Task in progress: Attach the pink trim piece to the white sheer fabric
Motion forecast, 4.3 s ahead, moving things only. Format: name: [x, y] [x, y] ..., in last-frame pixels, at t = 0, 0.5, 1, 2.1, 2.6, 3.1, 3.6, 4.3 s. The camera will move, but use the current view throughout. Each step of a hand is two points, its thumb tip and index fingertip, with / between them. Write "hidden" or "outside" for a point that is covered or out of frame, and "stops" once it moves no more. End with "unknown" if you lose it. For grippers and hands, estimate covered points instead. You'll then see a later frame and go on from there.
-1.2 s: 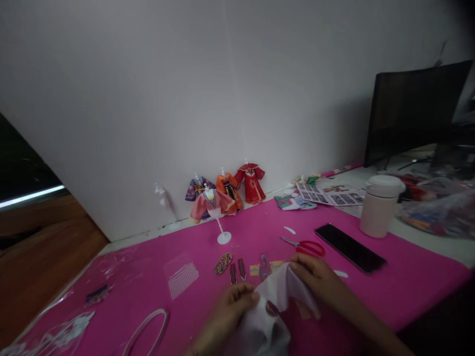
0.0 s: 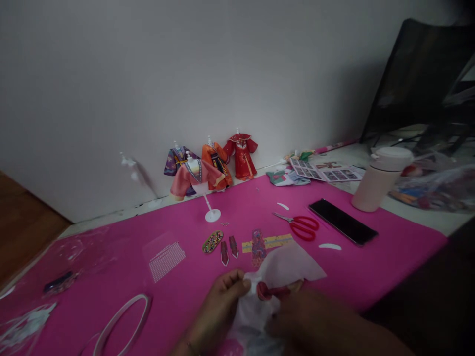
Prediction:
white sheer fabric: [269, 297] [268, 311] [266, 323] [266, 335] stops
left hand: [254, 281]/[247, 291] [263, 293]/[260, 304] [263, 296]/[256, 306] [271, 304]/[264, 317] [270, 304]/[260, 316] stops
right hand: [284, 341]/[284, 347] [269, 284]/[272, 299] [272, 286]/[279, 295] [266, 303]/[274, 308] [264, 299]/[275, 308] [266, 299]/[274, 303] [264, 303]/[275, 303] [264, 301]/[272, 298]

